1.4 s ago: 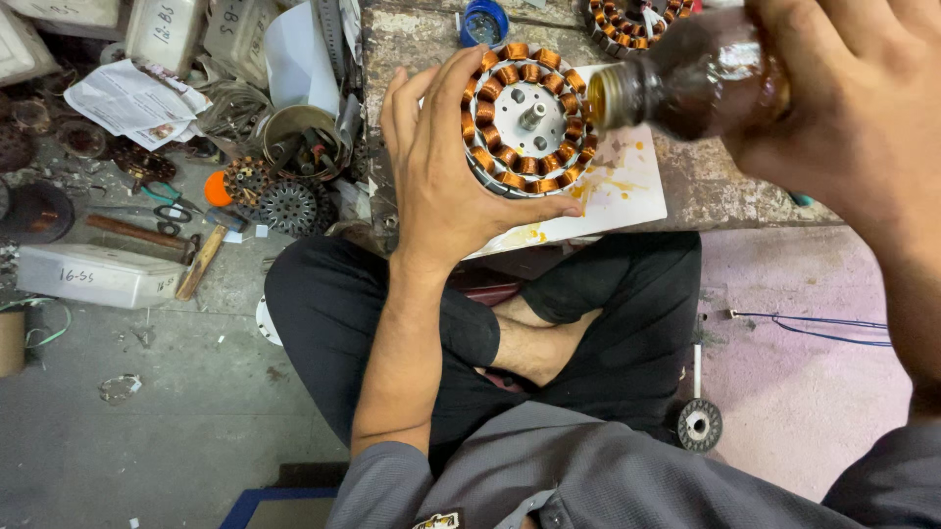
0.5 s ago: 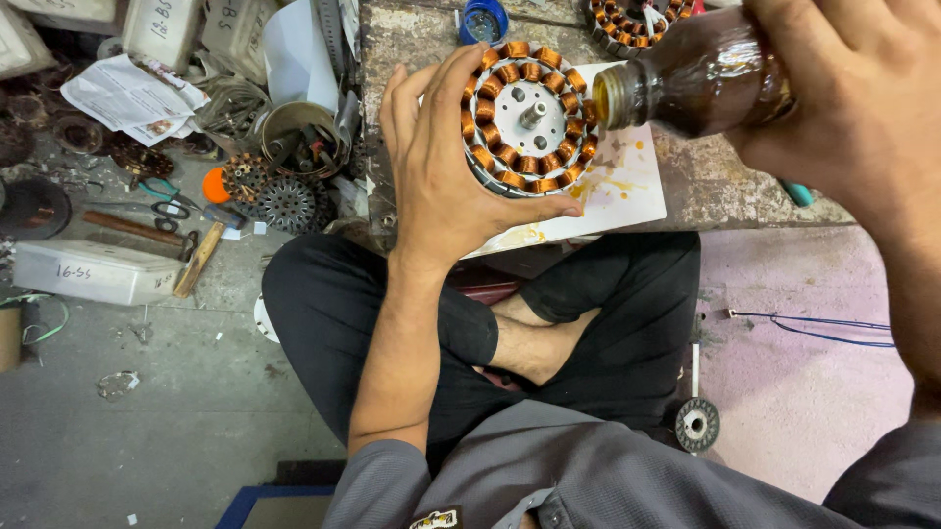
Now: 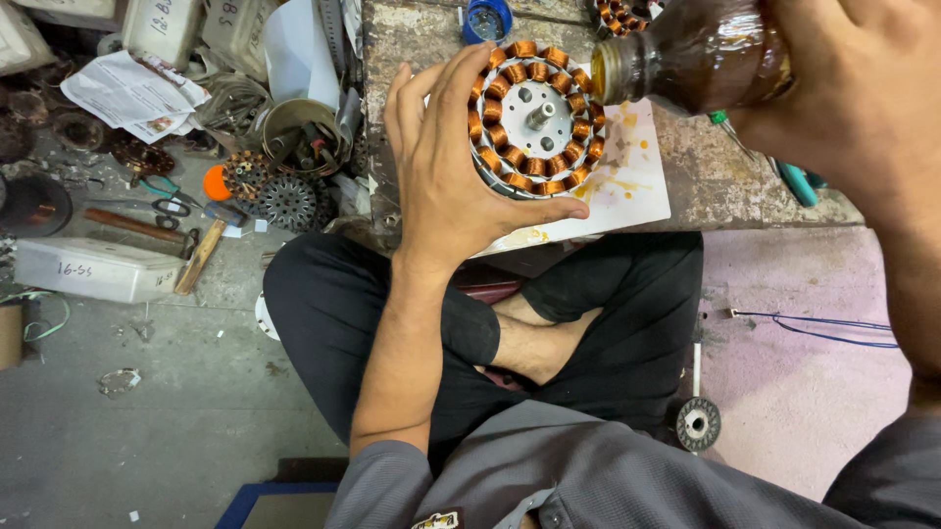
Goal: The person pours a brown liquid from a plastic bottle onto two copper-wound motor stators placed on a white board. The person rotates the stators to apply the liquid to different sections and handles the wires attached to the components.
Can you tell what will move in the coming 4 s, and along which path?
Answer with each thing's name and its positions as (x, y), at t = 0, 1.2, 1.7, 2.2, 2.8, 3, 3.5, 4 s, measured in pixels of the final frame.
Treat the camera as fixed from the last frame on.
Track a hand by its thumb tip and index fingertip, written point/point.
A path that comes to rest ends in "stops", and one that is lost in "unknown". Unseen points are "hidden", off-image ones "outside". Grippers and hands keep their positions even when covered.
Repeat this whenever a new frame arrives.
plastic bottle of brown liquid: (713, 53) (693, 35) (682, 30) (683, 24) (664, 22) (657, 26) (649, 29) (645, 43)
copper-wound stator with light silver hub: (535, 119) (536, 123) (537, 124) (540, 126) (542, 128) (548, 132) (550, 135) (556, 142)
left hand: (589, 211)/(487, 54) (592, 217)/(488, 59) (594, 220)/(489, 61) (594, 224)/(489, 62) (601, 224)/(456, 44) (604, 227)/(463, 43) (604, 229)/(462, 47) (613, 226)/(444, 26)
right hand: (756, 86)/(774, 29) (742, 73)/(756, 22) (738, 68)/(749, 18) (728, 57)/(738, 9) (724, 51)/(728, 7) (720, 47)/(722, 4) (715, 50)/(714, 12) (701, 59)/(701, 9)

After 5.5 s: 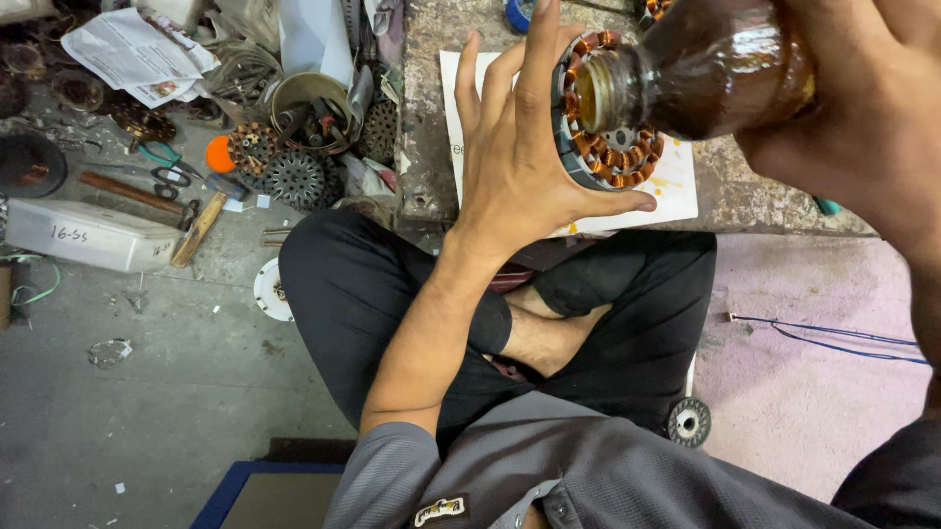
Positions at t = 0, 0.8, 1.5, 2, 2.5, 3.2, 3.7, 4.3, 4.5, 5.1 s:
plastic bottle of brown liquid: (718, 71) (730, 102) (739, 121) (766, 134) (760, 139) (793, 121) (788, 100) (784, 87) (868, 98) (850, 153)
left hand: (652, 208)/(539, 14) (654, 197)/(538, 12) (651, 199)/(546, 16) (647, 211)/(543, 19) (646, 217)/(540, 16) (647, 225)/(530, 5) (646, 234)/(539, 19) (646, 237)/(554, 25) (649, 231)/(559, 23) (622, 228)/(535, 20)
right hand: (755, 102)/(763, 13) (756, 128)/(770, 39) (750, 142)/(781, 73) (766, 157)/(801, 71) (783, 155)/(814, 89) (793, 143)/(833, 72) (805, 121)/(830, 69) (777, 137)/(837, 60) (780, 160)/(889, 73) (746, 178)/(848, 145)

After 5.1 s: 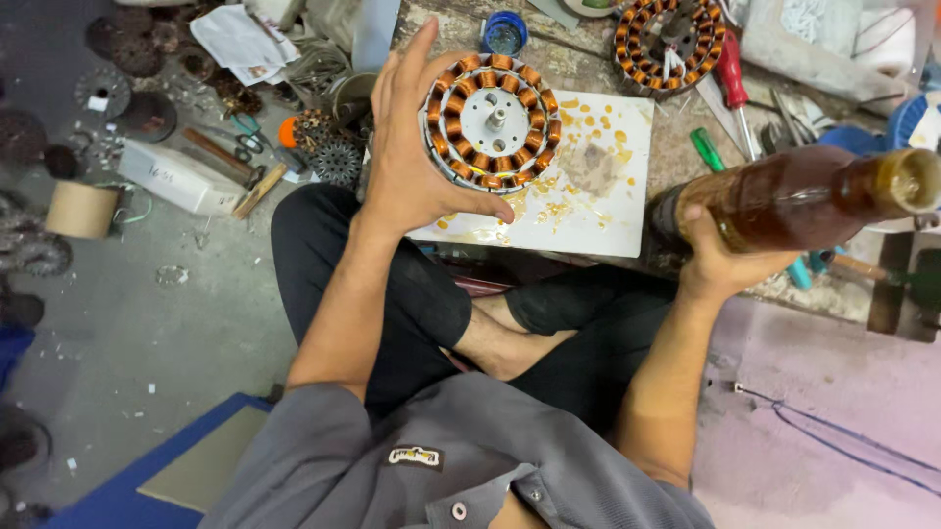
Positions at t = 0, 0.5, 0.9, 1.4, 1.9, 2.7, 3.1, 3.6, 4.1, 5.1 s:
plastic bottle of brown liquid: (787, 200) (760, 210) (764, 214) (778, 207) (825, 191) stops
copper-wound stator with light silver hub: (491, 122) (523, 108) (546, 57) (549, 49) (577, 71) (533, 13) (534, 16) (560, 45) (563, 40) (545, 63)
copper-wound stator with dark grey hub: (669, 41) (669, 41) (669, 41) (669, 41) (669, 41) (669, 41) (669, 41) (669, 41) (669, 41) (656, 65)
stained white board: (544, 179) (544, 179) (544, 179) (544, 179) (575, 154) (544, 155) (538, 154) (539, 157) (540, 154) (522, 152)
left hand: (520, 221)/(427, 27) (556, 175)/(497, 0) (580, 118)/outside (578, 91)/outside (586, 135)/outside (548, 62)/outside (542, 70)/outside (558, 101)/outside (546, 87)/outside (491, 265)/(476, 213)
right hand: (695, 214)/(805, 198) (670, 216)/(785, 199) (670, 221)/(791, 207) (688, 214)/(811, 198) (596, 247)/(635, 234) (599, 247)/(606, 241) (599, 249)/(602, 242) (603, 255)/(607, 247) (606, 257)/(610, 249) (676, 35)/(681, 25)

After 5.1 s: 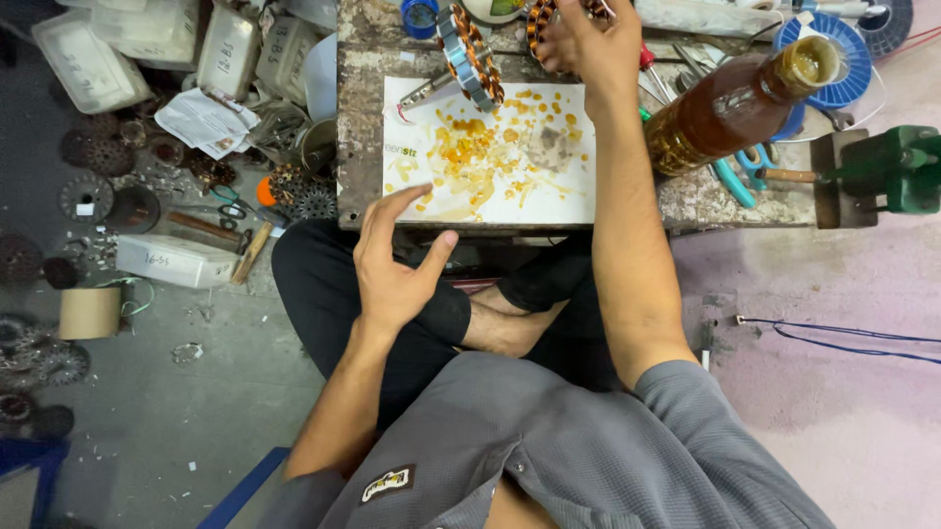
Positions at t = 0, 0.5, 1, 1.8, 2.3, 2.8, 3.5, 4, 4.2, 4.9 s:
plastic bottle of brown liquid: (731, 109) (731, 109) (731, 109) (731, 109) (731, 109) (702, 88) (611, 123) (604, 131) (599, 132) (597, 124)
copper-wound stator with dark grey hub: (562, 29) (552, 34) (556, 111) (587, 120) (595, 127) (528, 128) (447, 97) (434, 117) stops
left hand: (450, 233)/(421, 188) (444, 227)/(422, 196) (531, 135)/(479, 86) (575, 186)/(563, 55) (560, 191)/(573, 41) (531, 188)/(491, 76) (516, 175)/(439, 72) (517, 180)/(432, 82) (518, 181)/(434, 81) (518, 183)/(439, 75)
right hand: outside (563, 64)/(552, 64) (510, 177)/(514, 167) (556, 222)/(555, 206) (655, 163)/(741, 150) (612, 121)/(726, 97) (658, 145)/(670, 99) (659, 150)/(660, 104) (657, 149)/(658, 104) (657, 149)/(650, 103)

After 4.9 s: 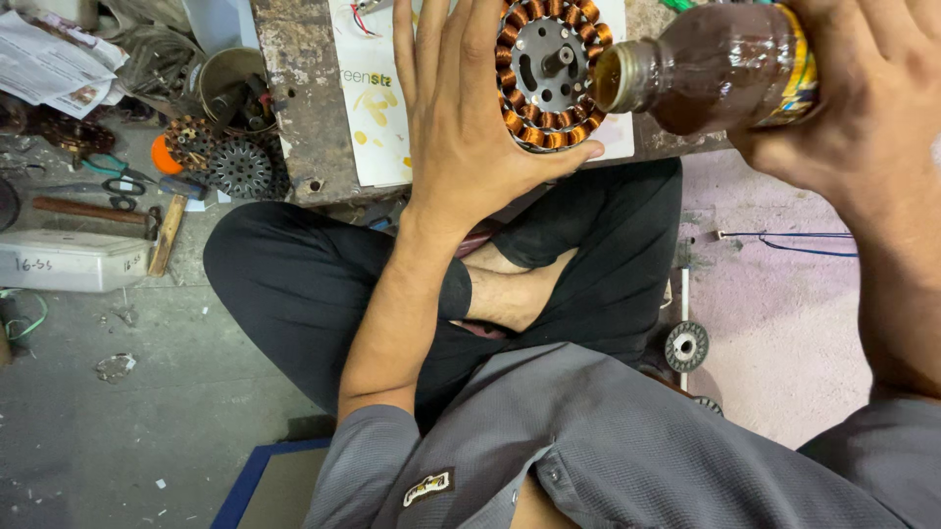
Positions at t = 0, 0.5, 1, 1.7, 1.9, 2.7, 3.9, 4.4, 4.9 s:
plastic bottle of brown liquid: (731, 68) (734, 45) (739, 46) (748, 38) (735, 35) (730, 14) outside outside (684, 4)
copper-wound stator with dark grey hub: (553, 71) (554, 68) (553, 69) (555, 67) (554, 69) (555, 76) (555, 80) (559, 83) (567, 88)
left hand: (577, 143)/outside (580, 141)/outside (581, 141)/outside (582, 145)/outside (584, 146)/outside (594, 152)/outside (596, 164)/outside (602, 168)/(495, 4) (610, 169)/(509, 8)
right hand: (772, 96)/(798, 34) (780, 88)/(804, 27) (786, 93)/(804, 35) (788, 90)/(806, 15) (776, 83)/(804, 3) (776, 54)/outside (746, 36)/outside (744, 27)/outside (741, 29)/outside

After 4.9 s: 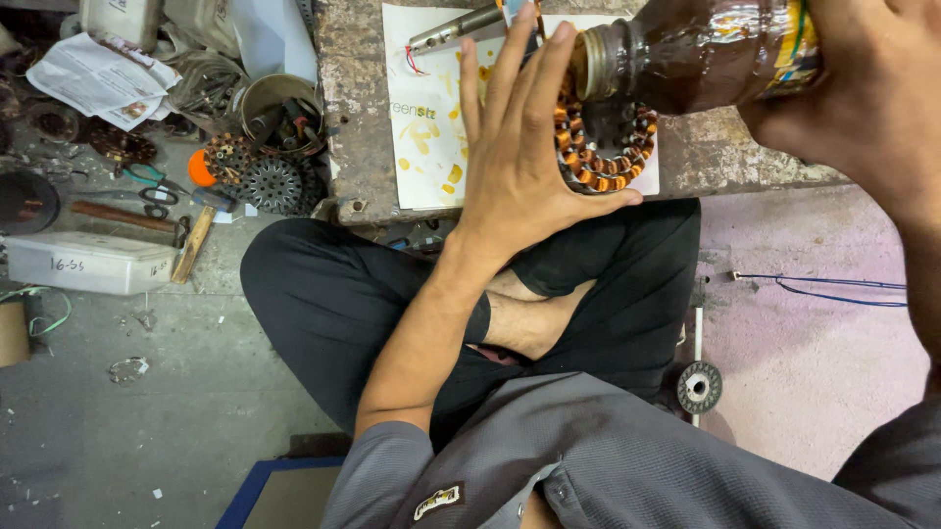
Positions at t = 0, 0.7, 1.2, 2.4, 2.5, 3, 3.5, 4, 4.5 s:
plastic bottle of brown liquid: (713, 50) (733, 68) (724, 104) (734, 133) (748, 118) (759, 114) (774, 97) (757, 133) (757, 136)
copper-wound stator with dark grey hub: (604, 121) (609, 116) (601, 107) (596, 98) stops
left hand: (638, 197)/(560, 48) (649, 179)/(568, 57) (649, 176)/(555, 47) (644, 166)/(549, 49) (644, 167)/(547, 50) (641, 158)/(536, 52) (643, 162)/(542, 57) (649, 185)/(544, 48) (649, 190)/(544, 47)
right hand: (766, 74)/(789, 19) (770, 97)/(787, 28) (782, 129)/(806, 61) (786, 144)/(813, 75) (784, 142)/(812, 76) (791, 134)/(827, 69) (800, 128)/(843, 58) (810, 144)/(837, 80) (811, 147)/(846, 86)

